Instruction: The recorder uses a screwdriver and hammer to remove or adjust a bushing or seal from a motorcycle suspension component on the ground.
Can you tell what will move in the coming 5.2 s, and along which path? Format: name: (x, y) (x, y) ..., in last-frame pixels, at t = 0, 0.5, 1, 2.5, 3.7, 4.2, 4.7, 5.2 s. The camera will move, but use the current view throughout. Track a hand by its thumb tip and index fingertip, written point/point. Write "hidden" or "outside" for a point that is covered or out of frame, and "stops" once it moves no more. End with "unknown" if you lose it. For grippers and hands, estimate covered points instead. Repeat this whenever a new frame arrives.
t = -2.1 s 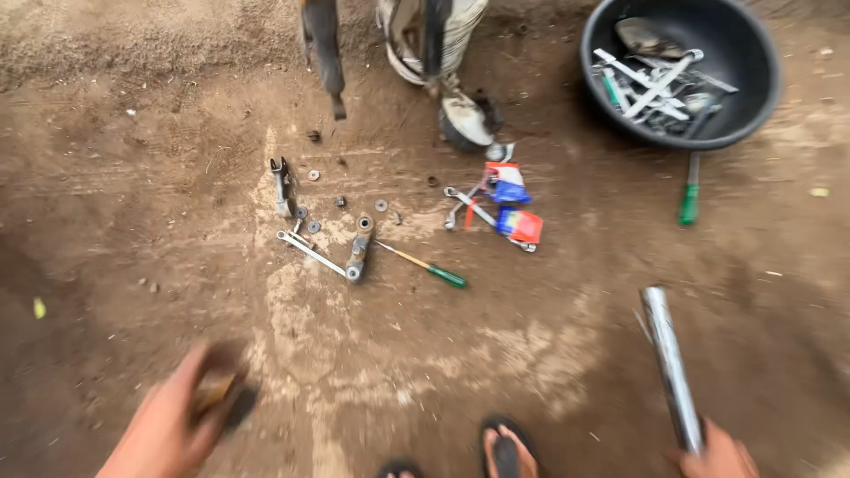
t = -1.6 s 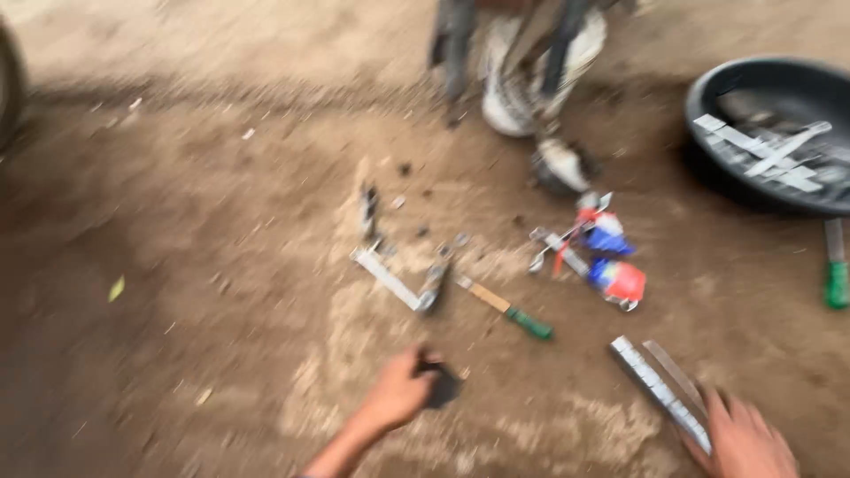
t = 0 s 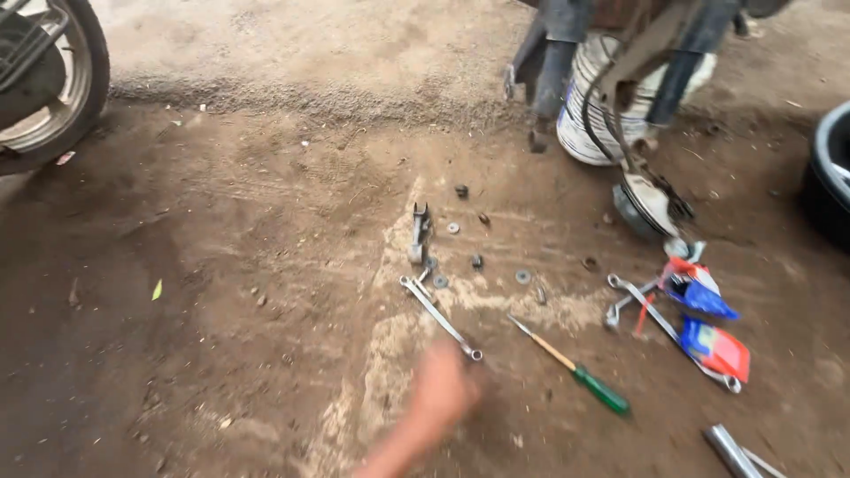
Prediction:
long green-handled screwdriver with steel shaft: (766, 465) (766, 465) (766, 465) (766, 465) (766, 465) outside outside outside
metal suspension link arm: (467, 381) outside outside outside outside outside stops
metal suspension link arm: (420, 232) (418, 220) outside outside outside outside outside outside
left hand: (485, 381)/(469, 358) (413, 248)/(404, 248) outside/(532, 477) outside outside outside outside outside

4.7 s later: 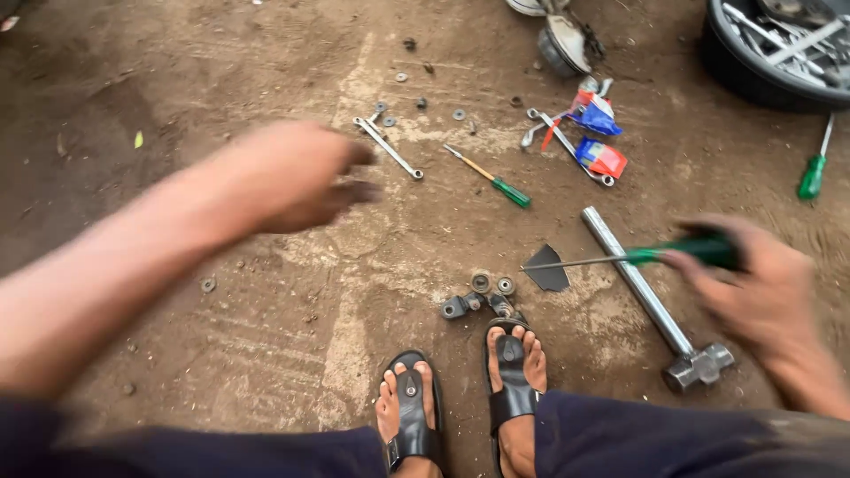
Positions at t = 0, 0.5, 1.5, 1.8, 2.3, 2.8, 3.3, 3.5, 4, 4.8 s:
steel-handled sledge hammer: (657, 308) (657, 308) (657, 308) (657, 308) (657, 308) (657, 295) (731, 366) (718, 391) (666, 404) (678, 329)
long green-handled screwdriver with steel shaft: (637, 256) (563, 242) (513, 235) (529, 239) (514, 250) (520, 235) (530, 222) (528, 213) (519, 209) (529, 223)
left hand: (373, 203)/(368, 169) (544, 248)/(551, 235) (534, 271)/(532, 261) (552, 243)/(538, 254) (540, 249)/(518, 260) (551, 241)/(519, 258) (557, 234)/(528, 246) (552, 229)/(520, 246) (541, 223)/(514, 238) (547, 232)/(518, 247)
right hand: (668, 256)/(690, 227) (547, 246)/(557, 224) (500, 252)/(520, 232) (601, 189)/(586, 165) (562, 171)/(568, 163) (645, 302)/(666, 294) (698, 374)/(722, 354) (737, 404)/(757, 381) (669, 423)/(674, 415) unknown

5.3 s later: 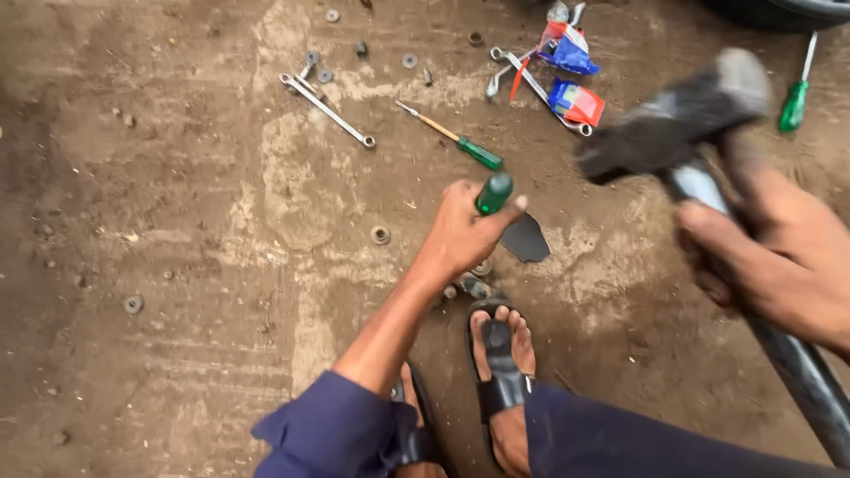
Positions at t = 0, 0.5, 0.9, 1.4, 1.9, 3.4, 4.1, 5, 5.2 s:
steel-handled sledge hammer: (717, 219) (641, 320) (661, 353) (661, 353) (661, 353) (839, 380) (680, 324) (659, 352) (659, 352)
long green-handled screwdriver with steel shaft: (493, 195) (371, 210) (420, 283) (446, 247) (457, 222) (499, 218) (385, 213) (439, 254) (452, 255)
metal suspension link arm: (473, 285) (473, 285) (473, 285) (477, 284) (465, 290) (465, 290) (465, 290) (485, 279) (499, 272)
left hand: (518, 213)/(494, 232) (386, 218)/(370, 226) (462, 262)/(438, 264) (461, 273)/(471, 240) (489, 244)/(485, 229) (519, 207)/(505, 239) (403, 211)/(391, 221) (480, 265)/(483, 223) (494, 255)/(498, 220)
right hand: (670, 235)/(675, 193) (636, 337)/(652, 304) (553, 282)/(564, 262) (483, 295)/(482, 283) (520, 289)/(522, 287) (668, 218)/(694, 250) (669, 342)/(694, 340) (493, 299)/(482, 283) (497, 294)/(504, 273)

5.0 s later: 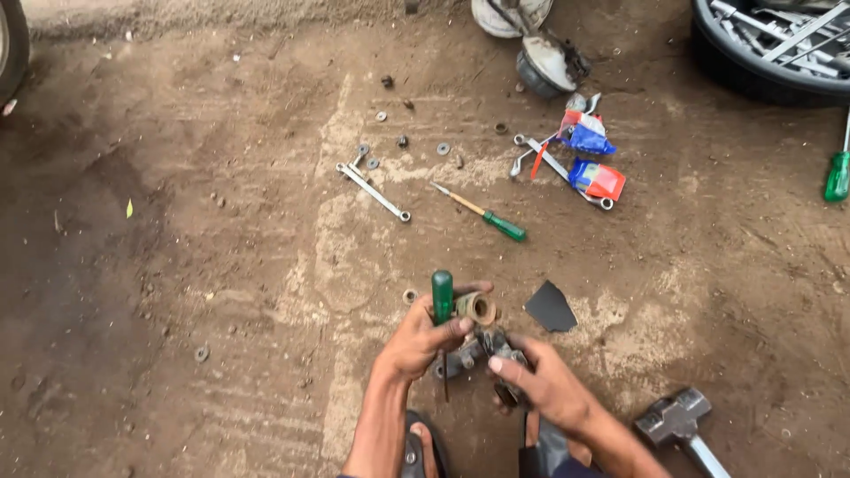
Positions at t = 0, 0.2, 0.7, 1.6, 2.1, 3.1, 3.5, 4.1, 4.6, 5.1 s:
long green-handled screwdriver with steel shaft: (442, 316) (456, 318) (384, 298) (383, 291) (420, 310) (455, 340) (455, 334) (458, 331) (379, 259) (417, 271)
metal suspension link arm: (494, 343) (510, 337) (625, 282) (495, 331) (496, 343) (504, 346) (504, 328) stops
metal suspension link arm: (461, 357) (461, 357) (461, 357) (403, 275) (451, 339) (487, 357) (486, 346) (485, 352) (487, 342) (492, 350)
left hand: (475, 327)/(485, 290) (491, 319)/(501, 287) (403, 294)/(391, 296) (411, 298)/(398, 282) (454, 318)/(437, 315) (486, 349)/(470, 339) (478, 342)/(456, 333) (474, 344)/(452, 338) (399, 237)/(401, 273) (439, 249)/(438, 286)
right hand: (496, 361)/(491, 346) (504, 357)/(515, 338) (615, 295)/(630, 299) (513, 336)/(505, 315) (512, 344)/(506, 323) (503, 345)/(506, 332) (509, 363)/(509, 352) (495, 357)/(504, 370) (504, 356)/(508, 358) (502, 357)/(506, 358)

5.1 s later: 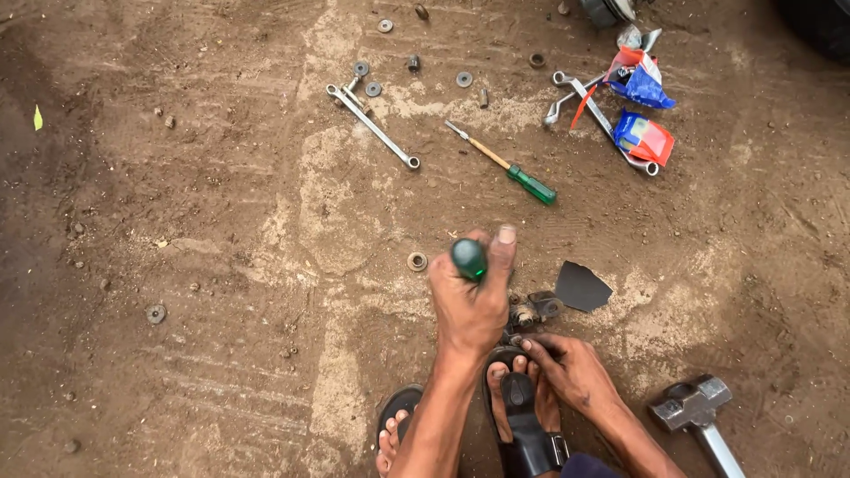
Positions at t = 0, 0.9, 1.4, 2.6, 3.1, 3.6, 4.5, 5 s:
steel-handled sledge hammer: (700, 418) (700, 418) (700, 418) hidden (847, 225) (799, 324) (765, 395) (750, 434)
long green-handled screwdriver with steel shaft: (470, 262) (526, 249) hidden (550, 210) (529, 212) (536, 227) (471, 196) (499, 286)
left hand: (506, 236)/(495, 283) (559, 238)/(540, 271) (541, 234)/(538, 216) (587, 200)/(557, 235) (561, 207)/(547, 221) (574, 215)/(553, 249) (534, 174)/(506, 214) (520, 301)/(494, 295)
right hand: (528, 345)/(527, 342) (564, 303)/(559, 277) (491, 256)/(476, 200) unknown

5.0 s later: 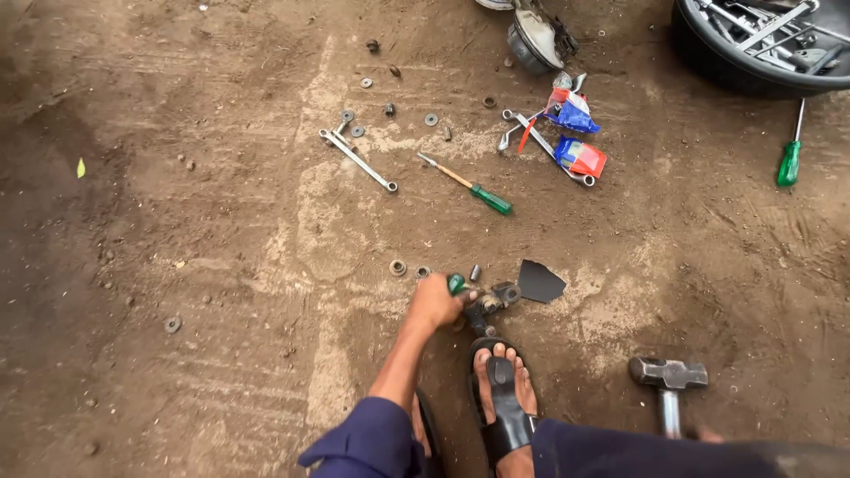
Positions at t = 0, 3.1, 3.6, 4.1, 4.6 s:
long green-handled screwdriver with steel shaft: (456, 285) (447, 285) (449, 282) (439, 267) (425, 254)
left hand: (473, 296)/(453, 294) (473, 289)/(461, 291) (475, 288)/(463, 287) (464, 261)/(446, 274) (455, 229)/(449, 266)

